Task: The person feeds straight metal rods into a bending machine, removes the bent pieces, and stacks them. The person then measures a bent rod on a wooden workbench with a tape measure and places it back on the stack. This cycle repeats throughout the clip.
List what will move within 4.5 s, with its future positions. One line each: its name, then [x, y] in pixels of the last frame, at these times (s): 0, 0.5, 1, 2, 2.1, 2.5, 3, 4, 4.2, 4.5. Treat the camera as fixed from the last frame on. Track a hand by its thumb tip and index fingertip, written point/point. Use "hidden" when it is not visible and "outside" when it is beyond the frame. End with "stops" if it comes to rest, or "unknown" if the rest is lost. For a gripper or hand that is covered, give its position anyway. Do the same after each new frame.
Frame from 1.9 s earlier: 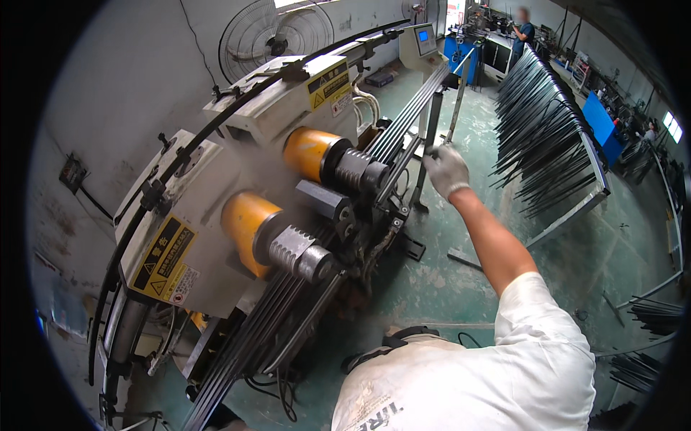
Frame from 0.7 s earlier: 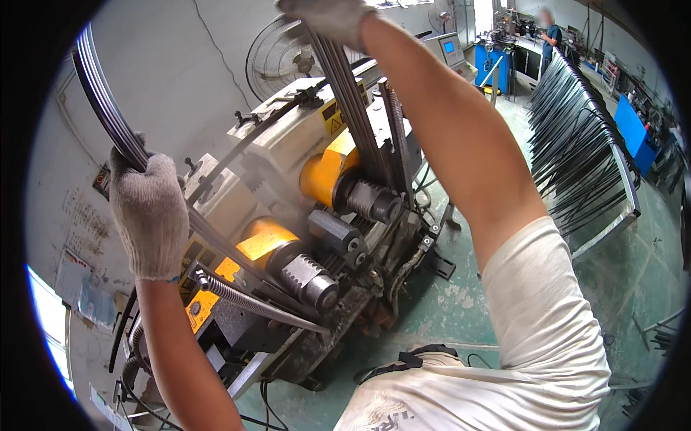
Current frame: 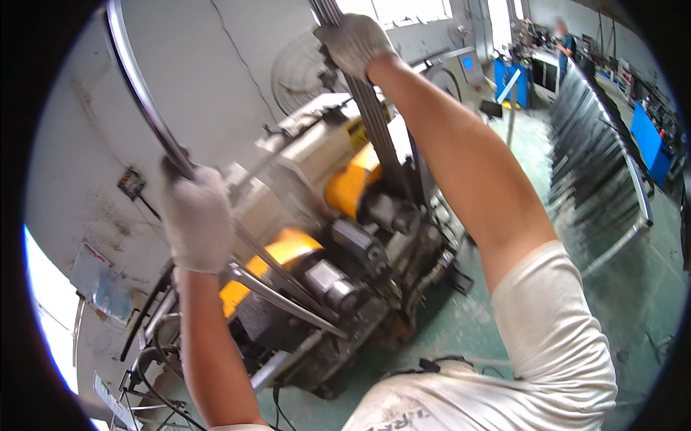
bundle of dark metal rods: [373, 275] [381, 267] [377, 270] [374, 276] [374, 277] [368, 277] [409, 318] hidden hidden hidden
left hand: [204, 164]/[202, 157] [210, 171]/[197, 156] [211, 192]/[198, 176] [217, 215]/[211, 216] [217, 214]/[212, 217] [209, 243]/[220, 218] [240, 395]/[237, 397] unknown
right hand: [331, 43]/[336, 32] [321, 41]/[325, 43] [336, 42]/[341, 50] [392, 247]/[385, 246] [390, 244]/[382, 242] [381, 240]/[377, 238] [420, 280]/[410, 283] unknown

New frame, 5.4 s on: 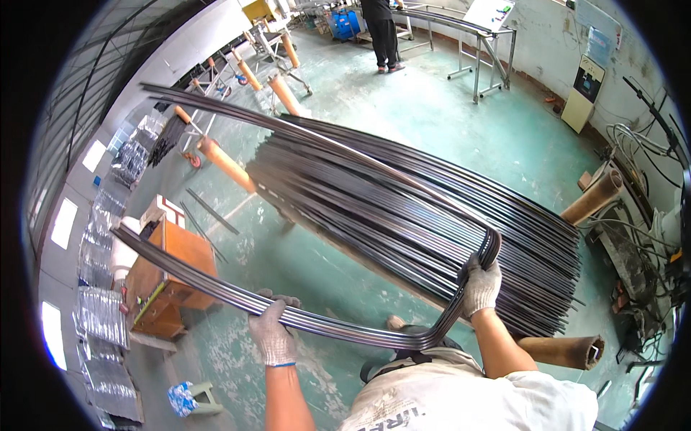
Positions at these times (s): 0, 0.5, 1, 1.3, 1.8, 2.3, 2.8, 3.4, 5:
bundle of dark metal rods: [451, 312] [382, 265] [326, 246] [312, 229] [289, 218] [287, 213] [288, 211] [275, 191] hidden
single U-shaped metal rod: hidden hidden hidden hidden hidden hidden hidden [262, 195] [135, 297]
left hand: [279, 304]/[266, 293] [285, 197]/[279, 188] [292, 170]/[288, 162] [286, 165]/[283, 158] [292, 165]/[293, 159] [270, 194]/[272, 196] [271, 199]/[272, 198] [247, 184]/[247, 182] [132, 322]/[133, 323]
right hand: [472, 253]/[471, 259] [420, 234]/[419, 239] [370, 234]/[371, 238] [348, 226]/[351, 230] [317, 223]/[315, 224] [304, 213]/[310, 223] [316, 206]/[321, 209] [298, 181]/[301, 186] [131, 276]/[131, 277]

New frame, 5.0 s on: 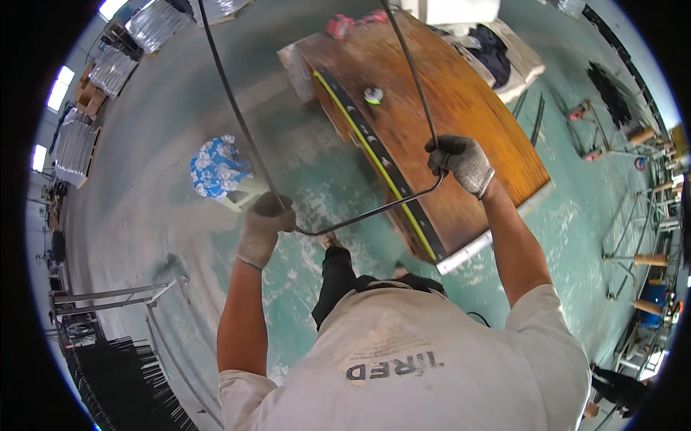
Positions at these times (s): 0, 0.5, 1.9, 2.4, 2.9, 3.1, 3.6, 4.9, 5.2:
single U-shaped metal rod: [373, 212] [276, 99] [304, 52] [307, 50] [306, 51] [305, 51] [304, 51] [332, 72] [364, 113]
left hand: [289, 211]/[288, 202] [220, 103]/[220, 99] [265, 51]/[265, 53] [266, 49]/[265, 51] [266, 49]/[266, 52] [265, 51]/[265, 53] [266, 52]/[266, 54] [285, 84]/[285, 80] [308, 116]/[307, 113]
right hand: [436, 156]/[430, 152] [323, 62]/[319, 56] [326, 32]/[329, 32] [329, 31]/[331, 30] [329, 32]/[331, 30] [328, 32]/[329, 31] [326, 30]/[328, 30] [379, 49]/[382, 45] [411, 93]/[412, 90]

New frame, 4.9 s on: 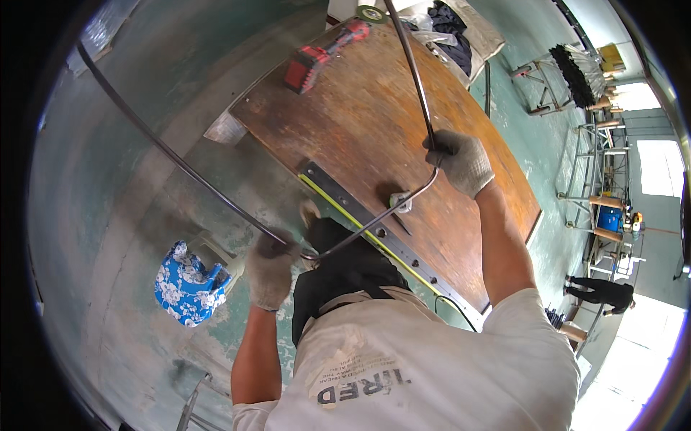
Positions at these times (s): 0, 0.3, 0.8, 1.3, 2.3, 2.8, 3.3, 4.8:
single U-shaped metal rod: [376, 221] [427, 263] [470, 304] [495, 304] [497, 284] [496, 283] [534, 309] [499, 288]
left hand: [296, 246]/[289, 237] [354, 282]/[349, 277] [422, 322]/[415, 318] [459, 322]/[454, 321] [484, 309]/[481, 305] [486, 311]/[482, 305] [535, 297]/[528, 288] [484, 308]/[481, 303]
right hand: [429, 156]/[428, 144] [459, 207]/[457, 199] [491, 251]/[489, 244] [503, 255]/[501, 248] [508, 252]/[512, 238] [508, 249]/[508, 235] [527, 307]/[527, 298] [501, 277]/[502, 274]

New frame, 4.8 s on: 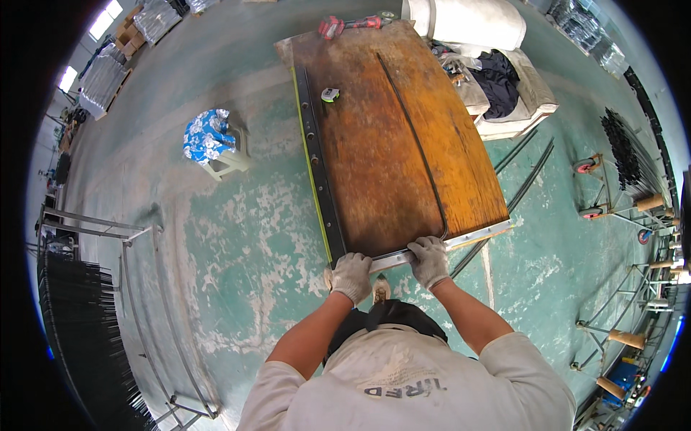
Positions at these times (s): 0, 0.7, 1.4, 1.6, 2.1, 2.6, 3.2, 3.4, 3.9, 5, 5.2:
single U-shaped metal rod: [394, 252] [395, 251] [412, 250] [412, 250] [412, 250] [412, 250] [412, 250] [412, 250] [414, 105] [414, 95] [410, 91]
tape measure: [330, 95] [330, 95] [330, 95] [330, 95] [330, 95] [322, 93] [294, 92] [265, 88] [255, 106] stops
left hand: [365, 273]/[367, 266] [354, 297]/[355, 289] [278, 267]/[279, 264] [249, 225]/[251, 221] [263, 156]/[268, 143] [302, 84]/[315, 67] [299, 89]/[301, 87] [269, 100]/[266, 103] [260, 103]/[256, 107] stops
right hand: [410, 252]/[412, 245] [411, 251]/[413, 245] [392, 230]/[404, 218] [390, 230]/[407, 219] [339, 130]/[351, 113] [314, 94]/[325, 90] [337, 75]/[340, 80] [395, 51]/[395, 58] [394, 77]/[401, 79] stops

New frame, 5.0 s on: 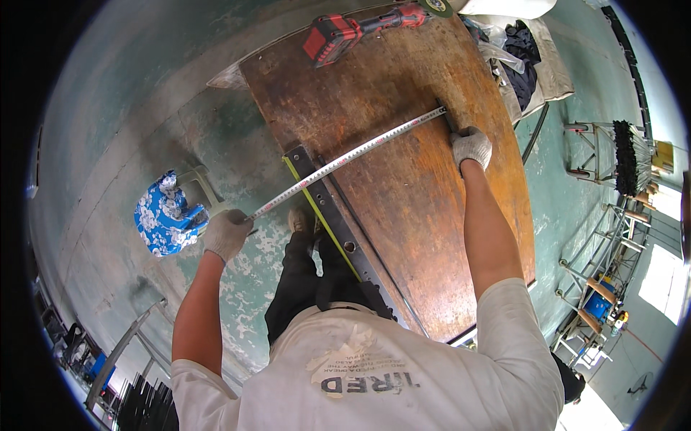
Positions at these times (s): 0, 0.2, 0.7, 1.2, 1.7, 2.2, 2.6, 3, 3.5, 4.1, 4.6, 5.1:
single U-shaped metal rod: [451, 124] [450, 124] [468, 333] [468, 333] [468, 333] [468, 329] [463, 330] stops
tape measure: [240, 222] [239, 223] [270, 267] [308, 328] [339, 357] [365, 366] [363, 365] [368, 365] [368, 363] [365, 363] [375, 362] [380, 356]
left hand: [250, 221]/[245, 222] [249, 223]/[243, 224] [278, 264]/[278, 265] [320, 330]/[314, 328] [351, 360]/[342, 358] [375, 366]/[367, 366] [373, 366]/[365, 367] [378, 367]/[370, 366] [377, 365]/[370, 364] [374, 365]/[366, 366] [386, 363]/[377, 365] [392, 356]/[381, 359]
right hand: [454, 135]/[460, 135] [454, 133]/[459, 132] [448, 247]/[459, 235] [433, 289]/[447, 275] [473, 310]/[480, 305] [492, 301]/[504, 291] [496, 298]/[501, 289] [497, 296]/[502, 287] stops

